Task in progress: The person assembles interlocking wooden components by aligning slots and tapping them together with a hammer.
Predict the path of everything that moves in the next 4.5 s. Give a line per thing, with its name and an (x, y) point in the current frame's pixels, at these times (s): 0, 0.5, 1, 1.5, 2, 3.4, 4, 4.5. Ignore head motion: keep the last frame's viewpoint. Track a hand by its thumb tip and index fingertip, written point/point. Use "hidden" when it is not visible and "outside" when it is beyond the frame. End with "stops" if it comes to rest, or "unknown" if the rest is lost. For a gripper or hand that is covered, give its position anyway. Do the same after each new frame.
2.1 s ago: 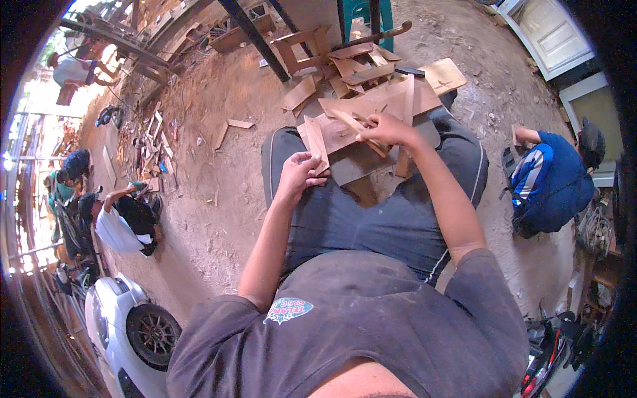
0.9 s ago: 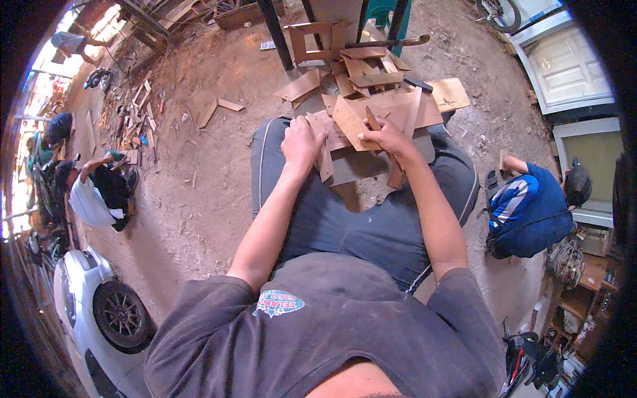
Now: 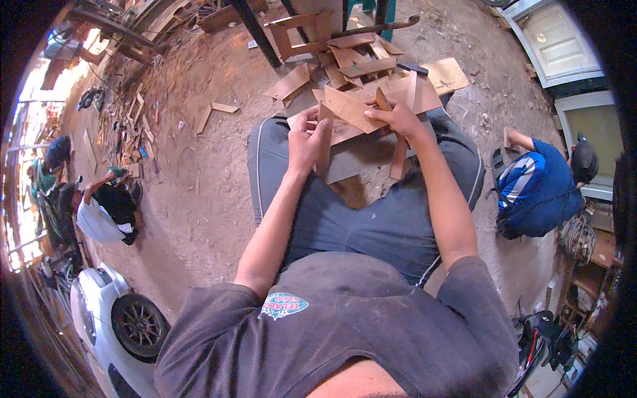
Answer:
narrow angled wooden slat: (324, 142) (332, 148) (331, 149) (330, 151) (331, 153) (344, 109) (365, 128) (359, 132)
wide angled wooden plank: (350, 109) (353, 116) (354, 125) (359, 126) (357, 122) (387, 143) (399, 177) (391, 177)
narrow angled wooden slat: (386, 105) (388, 107) (387, 111) (393, 110) (394, 98) (433, 127) (394, 119) (391, 119)
left hand: (329, 122)/(317, 107) (330, 125)/(324, 117) (329, 124)/(323, 116) (330, 127)/(330, 124) (328, 127)/(326, 124) (338, 148)/(348, 143) (351, 181)/(354, 177) (339, 178)/(341, 170)
right hand: (366, 113)/(365, 107) (371, 120)/(368, 113) (370, 126)/(366, 121) (374, 118)/(370, 112) (375, 104)/(376, 102) (414, 125)/(407, 123) (374, 126)/(373, 133) (369, 131)/(367, 136)

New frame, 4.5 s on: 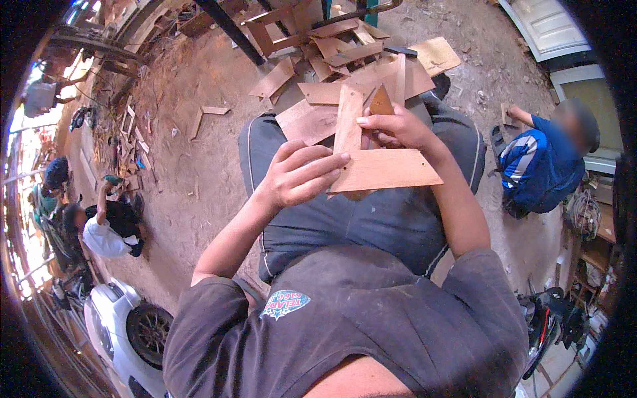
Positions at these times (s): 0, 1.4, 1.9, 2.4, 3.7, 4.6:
narrow angled wooden slat: (348, 124) (321, 150) (322, 168) (317, 182) (320, 152) (316, 154)
wide angled wooden plank: (386, 170) (341, 111) (341, 127) (304, 125) (344, 114) (339, 122)
narrow angled wooden slat: (381, 107) (390, 120) (368, 143) (361, 123) (387, 99) (380, 103)
left hand: (331, 176)/(332, 168) (306, 123)/(308, 119) (315, 136)/(330, 130) (319, 146)/(334, 137) (311, 121)/(308, 121) (310, 125)/(312, 128)
right hand: (359, 123)/(358, 128) (367, 97)/(367, 109) (342, 125)/(333, 121) (335, 128)/(334, 125) (374, 107)/(372, 107) (365, 111)/(362, 110)

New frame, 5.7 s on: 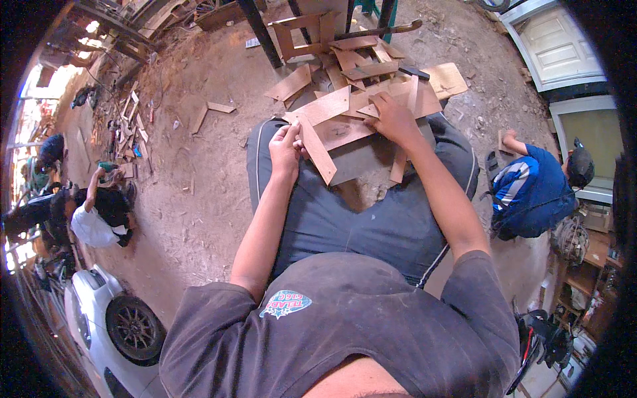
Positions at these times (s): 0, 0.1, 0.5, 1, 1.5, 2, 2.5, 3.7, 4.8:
narrow angled wooden slat: (317, 149) (315, 148) (319, 149) (326, 152) (323, 156) (326, 154) (330, 147) (322, 133) (320, 131)
wide angled wooden plank: (322, 107) (320, 105) (326, 108) (334, 113) (337, 113) stops
narrow angled wooden slat: (371, 111) (369, 111) (413, 102) (346, 121) (337, 138) (336, 147) (341, 146) (332, 149) (328, 147)
wide angled wooden plank: (359, 102) (357, 102) (395, 93) stops
left hand: (295, 124)/(298, 127) (292, 124)/(295, 126) (301, 124)/(303, 127) (318, 125)/(318, 133) (315, 125)/(309, 141) (317, 126)/(313, 147) (319, 125)/(318, 145) (307, 125)/(305, 118) (310, 126)/(303, 115)
right hand: (368, 121)/(372, 100) (368, 121)/(373, 100) (407, 112)/(424, 98) (353, 129)/(348, 108) (339, 142)/(337, 127) (329, 155)/(333, 131) (335, 155)/(334, 129) (331, 158)/(334, 125) (328, 157)/(332, 124)

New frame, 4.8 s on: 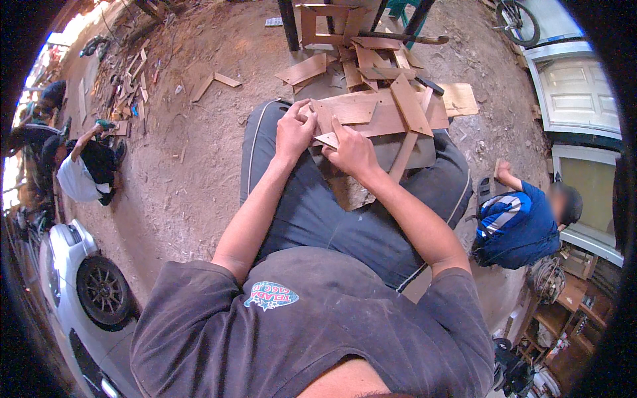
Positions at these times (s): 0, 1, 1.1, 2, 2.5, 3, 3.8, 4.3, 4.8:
narrow angled wooden slat: (324, 122) (332, 142) (333, 142) (334, 142) (336, 142) (325, 146) stops
narrow angled wooden slat: (328, 140) (355, 121) (360, 119) (377, 126) stops
left hand: (315, 115)/(310, 103) (325, 121)/(316, 101) (324, 121)/(316, 101) (326, 121)/(316, 101) (338, 127)/(315, 101) (333, 130)/(315, 99) (335, 130)/(315, 100) (334, 130)/(316, 99) (326, 123)/(316, 100)
right hand: (327, 150)/(338, 118) (347, 127)/(361, 104) (352, 124)/(365, 103) (378, 116)/(382, 103) (368, 119)/(377, 107) stops

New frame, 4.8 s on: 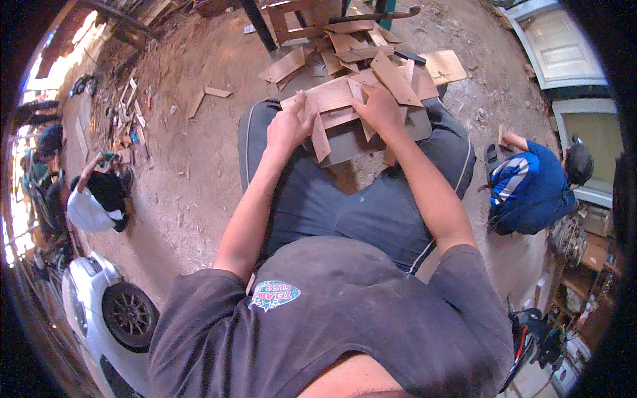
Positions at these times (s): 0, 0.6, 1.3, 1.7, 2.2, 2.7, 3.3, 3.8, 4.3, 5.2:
right hand: (353, 101)/(365, 90) (416, 79)/(420, 75) (326, 69)/(321, 67) (314, 76)/(310, 75) (311, 72)/(312, 72) (309, 66)/(289, 55) (315, 55)/(319, 53) (317, 65)/(319, 64) (332, 71)/(337, 72) (315, 75)/(317, 73)

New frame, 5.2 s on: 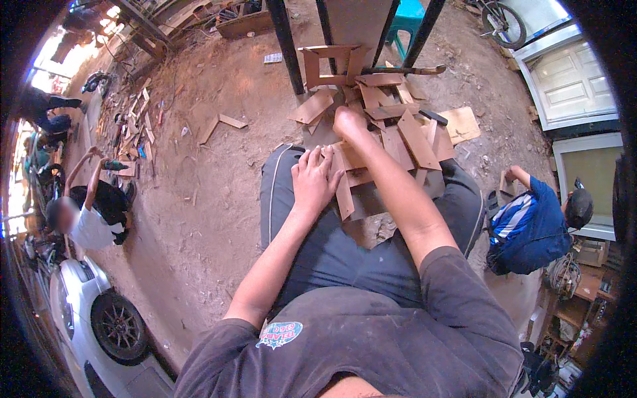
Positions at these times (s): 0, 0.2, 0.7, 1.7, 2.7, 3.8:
wide angled wooden plank: (351, 156) (349, 156) (352, 154) (342, 152) (338, 154) (336, 155)
left hand: (341, 173)/(330, 149) (340, 173)/(328, 148) (340, 173)/(327, 148) (333, 174)/(314, 148) (341, 178)/(319, 158) (341, 173)/(311, 150)
right hand: (338, 123)/(339, 120) (335, 125)/(336, 121) (343, 114)/(342, 110) (351, 136)/(349, 141) stops

